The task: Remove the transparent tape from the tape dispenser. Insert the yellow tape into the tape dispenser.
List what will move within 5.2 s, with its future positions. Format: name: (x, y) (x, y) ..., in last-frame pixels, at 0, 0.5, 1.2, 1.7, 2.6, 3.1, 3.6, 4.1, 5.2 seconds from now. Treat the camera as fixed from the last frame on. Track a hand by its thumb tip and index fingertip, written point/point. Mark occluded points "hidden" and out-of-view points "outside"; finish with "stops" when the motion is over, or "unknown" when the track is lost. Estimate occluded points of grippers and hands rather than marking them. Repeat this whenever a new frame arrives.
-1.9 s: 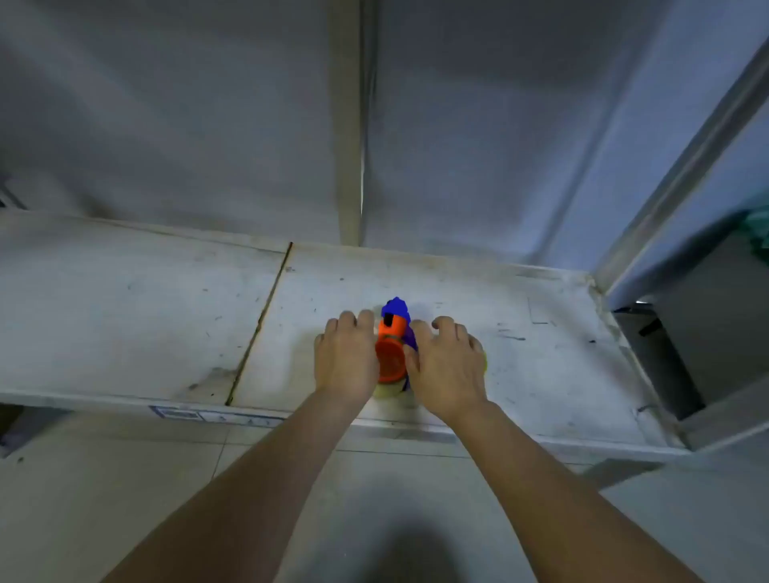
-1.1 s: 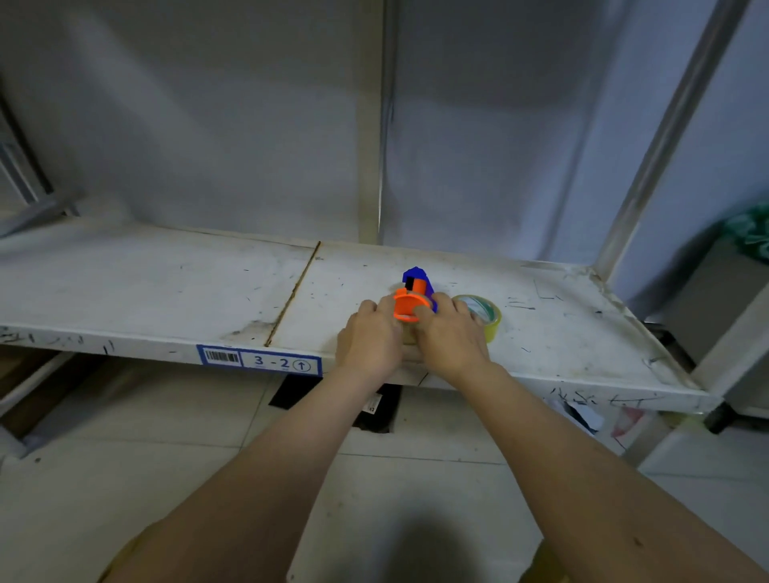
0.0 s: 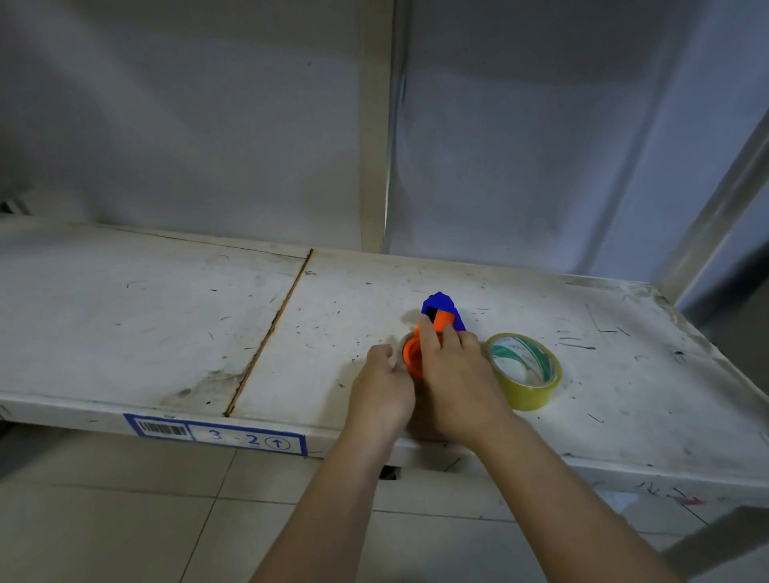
orange and blue tape dispenser: (435, 333) (419, 320) (419, 311) (421, 307) (399, 315) (370, 322) (336, 314) (360, 333) (376, 344)
pale transparent tape roll: (421, 359) (418, 359) (423, 360) (428, 361) (445, 380) (504, 349) (428, 325) (429, 338) (429, 338)
yellow tape roll: (521, 370) (521, 370) (521, 370) (521, 370) (521, 370) (521, 370) (521, 370) (521, 370) (455, 336)
left hand: (400, 355)/(389, 339) (378, 334)/(407, 340) (366, 324)/(399, 335) (363, 315)/(392, 340) (349, 314)/(378, 339) (313, 322)/(340, 331) (287, 330)/(287, 327) (303, 335)/(318, 336) (329, 324)/(339, 336)
right hand: (422, 385)/(422, 310) (384, 402)/(431, 297) (402, 403)/(431, 307) (402, 405)/(425, 301) (406, 418)/(416, 310) (452, 338)/(489, 286) (401, 342)/(433, 302) (504, 313)/(503, 319) (476, 335)/(479, 336)

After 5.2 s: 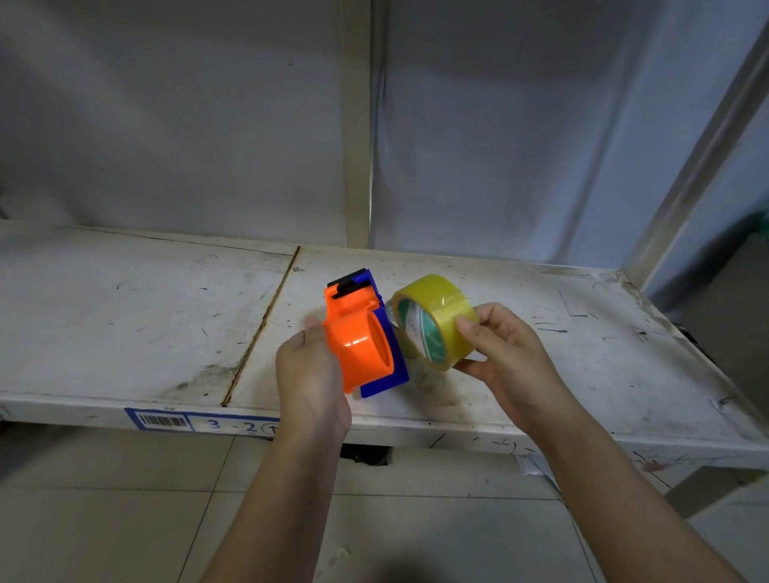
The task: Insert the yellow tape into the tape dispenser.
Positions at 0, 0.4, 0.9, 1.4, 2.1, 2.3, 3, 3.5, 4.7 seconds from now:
orange and blue tape dispenser: (363, 332) (358, 330) (354, 330) (365, 329) (411, 308) (421, 307) (407, 309) (426, 308) (380, 401)
yellow tape roll: (434, 321) (417, 336) (435, 346) (448, 350) (448, 357) (463, 356) (437, 351) (425, 356) (382, 371)
left hand: (319, 315)/(328, 325) (314, 311)/(322, 322) (309, 312)/(317, 321) (318, 310)/(334, 314) (363, 302)/(392, 320) (374, 303)/(396, 328) (368, 313)/(391, 332) (388, 319)/(423, 323) (376, 305)/(370, 340)
right hand: (452, 320)/(455, 320) (438, 330)/(430, 302) (430, 366)/(470, 275) (461, 334)/(440, 308) (455, 314)/(448, 319) (462, 309)/(454, 318) (459, 327)/(437, 315) (420, 318)/(417, 295) (379, 350)/(395, 361)

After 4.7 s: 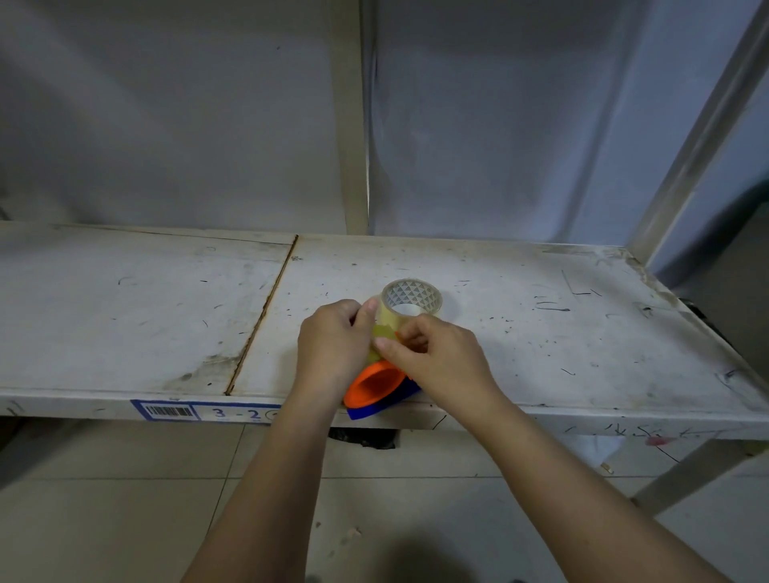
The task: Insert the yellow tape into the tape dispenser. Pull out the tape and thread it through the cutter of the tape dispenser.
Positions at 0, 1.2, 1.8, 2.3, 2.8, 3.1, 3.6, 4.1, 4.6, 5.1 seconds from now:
orange and blue tape dispenser: (380, 385) (412, 368) (412, 368) (422, 371) stops
yellow tape roll: (376, 353) (378, 356) (380, 360) (393, 358) (396, 361) (394, 363) (395, 363) (391, 364) stops
left hand: (372, 290)/(368, 325) (414, 378)/(389, 330) (412, 380)/(385, 330) (414, 377)/(404, 307) (423, 379)/(404, 324) (421, 381)/(402, 328) (422, 384)/(406, 330) (420, 386)/(401, 330) stops
right hand: (376, 334)/(393, 344) (429, 343)/(438, 354) (453, 340)/(464, 343) (463, 349)/(456, 344) (454, 345)/(460, 347) (471, 349)/(472, 351) (475, 357)/(488, 367) (477, 350)/(472, 350) (489, 333)/(492, 343) (492, 336)/(495, 346)

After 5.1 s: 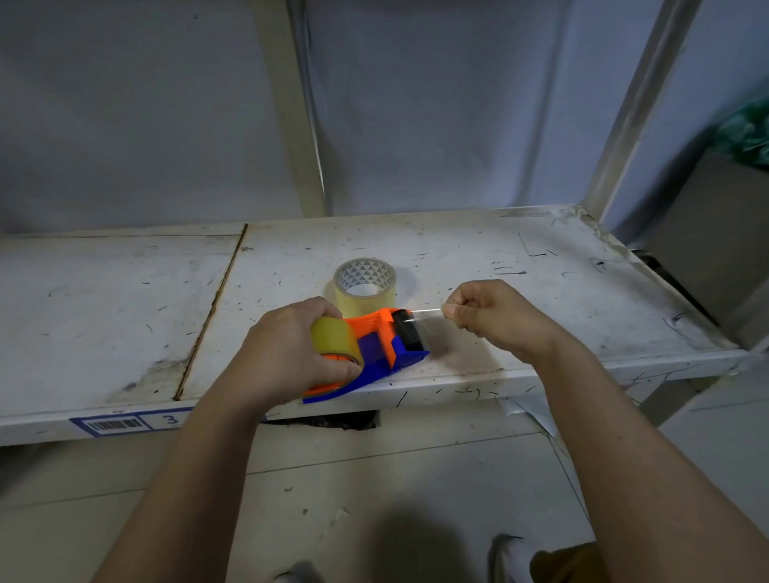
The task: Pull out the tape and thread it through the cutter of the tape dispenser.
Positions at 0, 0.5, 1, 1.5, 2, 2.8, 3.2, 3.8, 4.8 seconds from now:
orange and blue tape dispenser: (370, 350) (368, 351) (368, 350) (346, 338) (332, 332) (306, 334) (296, 332) (298, 330) (342, 328)
yellow tape roll: (335, 347) (332, 348) (333, 348) (301, 344) (254, 342) (269, 371) (263, 371) (267, 371) (313, 373)
left hand: (368, 365)/(345, 307) (363, 368)/(344, 311) (365, 365)/(343, 310) (336, 347)/(321, 297) (389, 348)/(353, 266) (351, 339)/(330, 275) (341, 332)/(318, 272) (348, 327)/(319, 269) (308, 357)/(270, 275)
right hand: (444, 308)/(448, 317) (448, 309)/(455, 319) (463, 315)/(464, 321) (412, 315)/(416, 317) (393, 302)/(394, 310) (378, 292)/(374, 293) (351, 323)/(341, 320) (350, 359)/(311, 317) (374, 328)/(368, 326)

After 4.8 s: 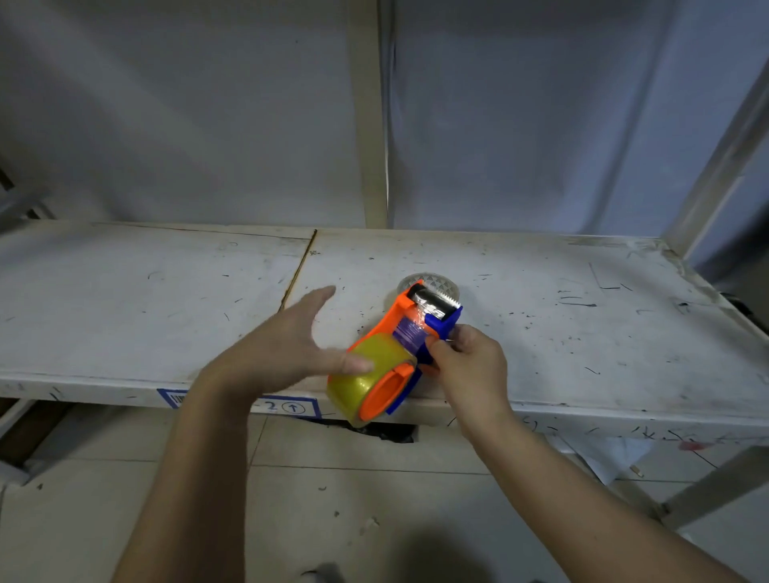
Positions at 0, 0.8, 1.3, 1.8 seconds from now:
orange and blue tape dispenser: (404, 340) (433, 294) (371, 276) (410, 297)
pale transparent tape roll: (430, 296) (433, 300) (435, 302) (479, 311)
yellow tape roll: (371, 380) (423, 325) (368, 301) (405, 318)
left hand: (378, 365)/(344, 281) (420, 320)/(413, 320) (357, 293)/(349, 300) (388, 291)/(364, 316)
right hand: (435, 343)/(428, 340) (444, 333)/(439, 334) (441, 321)/(435, 313) (469, 319)/(470, 317)

